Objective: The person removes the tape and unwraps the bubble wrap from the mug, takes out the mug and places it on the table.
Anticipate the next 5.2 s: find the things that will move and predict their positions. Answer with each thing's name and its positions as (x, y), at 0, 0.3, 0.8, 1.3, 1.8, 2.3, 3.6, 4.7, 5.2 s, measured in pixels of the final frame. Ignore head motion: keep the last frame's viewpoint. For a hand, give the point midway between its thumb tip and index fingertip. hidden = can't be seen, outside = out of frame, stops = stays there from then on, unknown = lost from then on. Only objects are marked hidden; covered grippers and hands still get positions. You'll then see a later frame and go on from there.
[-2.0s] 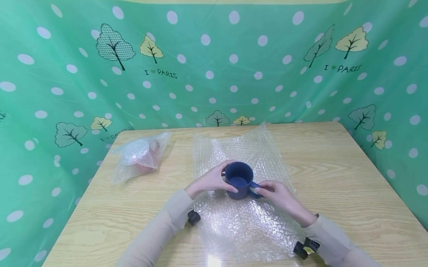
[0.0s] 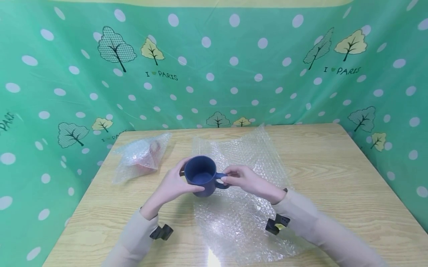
dark blue mug: (201, 176) (191, 178) (175, 183) (162, 187) (152, 193) (146, 197) (141, 200) stops
left hand: (197, 173) (186, 176) (169, 181) (154, 185) (143, 190) (136, 195) (131, 199) (122, 192) (123, 185)
right hand: (219, 181) (208, 183) (192, 186) (177, 191) (165, 196) (159, 201) (151, 207) (162, 199) (174, 195)

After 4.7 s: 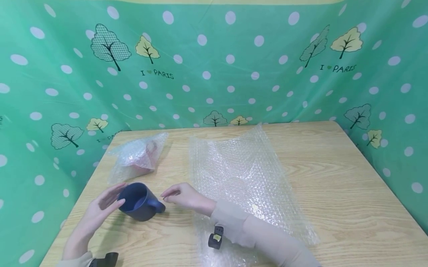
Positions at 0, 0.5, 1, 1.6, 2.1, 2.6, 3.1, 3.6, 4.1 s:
left hand: (118, 193) (119, 187) (151, 187) (183, 196) (200, 203) (210, 215) (213, 226) (212, 231) (217, 228)
right hand: (159, 200) (172, 195) (188, 190) (220, 191) (251, 194) (262, 205) (271, 216) (275, 222) (279, 222)

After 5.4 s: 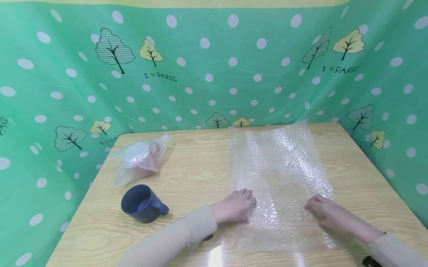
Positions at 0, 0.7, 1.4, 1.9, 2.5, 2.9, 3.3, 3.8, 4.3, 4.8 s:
clear bubble wrap sheet: (279, 182) (294, 178) (309, 171) (315, 168) (323, 165) (326, 163) (327, 162) (329, 161) (330, 162) (332, 166)
left hand: (250, 214) (267, 207) (282, 201) (289, 198) (297, 194) (301, 191) (304, 189) (307, 190) (301, 189) (293, 186)
right hand: (312, 218) (328, 213) (344, 207) (350, 204) (357, 200) (362, 196) (363, 194) (366, 191) (364, 188) (350, 179)

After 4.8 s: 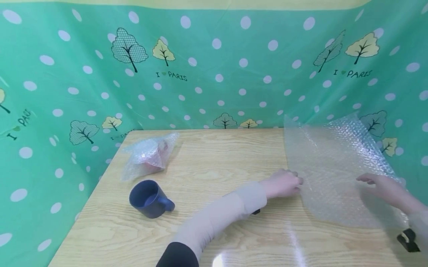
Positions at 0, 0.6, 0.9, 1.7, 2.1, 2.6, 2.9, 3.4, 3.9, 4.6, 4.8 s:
left hand: (300, 189) (270, 182) (250, 177) (204, 161) (181, 156) (160, 149) (153, 145) (149, 144) (148, 145) (151, 148) (151, 149)
right hand: (360, 185) (334, 181) (322, 182) (302, 189) (294, 196) (289, 205) (288, 208) (284, 211) (281, 214) stops

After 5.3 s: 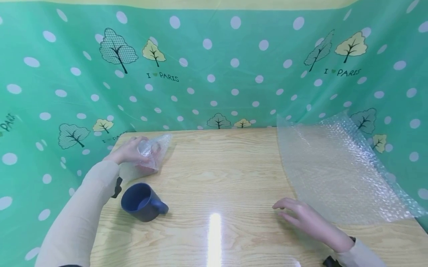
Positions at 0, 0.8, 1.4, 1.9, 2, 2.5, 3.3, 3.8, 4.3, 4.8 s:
bubble-wrapped pink mug: (144, 156) (151, 149) (169, 151) (192, 156) (197, 157) (218, 167) (240, 184) (243, 191) stops
left hand: (145, 150) (151, 144) (170, 147) (192, 153) (197, 155) (218, 167) (242, 186) (247, 195) (248, 195) (243, 192)
right hand: (275, 213) (272, 210) (272, 204) (271, 201) (271, 201) (271, 200) (271, 199) (270, 197) (266, 196) (261, 194)

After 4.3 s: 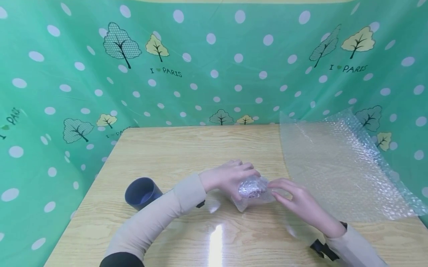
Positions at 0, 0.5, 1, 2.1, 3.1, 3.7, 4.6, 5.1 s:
left hand: (250, 191) (245, 188) (236, 183) (218, 193) (223, 198) (226, 199) stops
right hand: (269, 193) (264, 191) (257, 188) (247, 187) stops

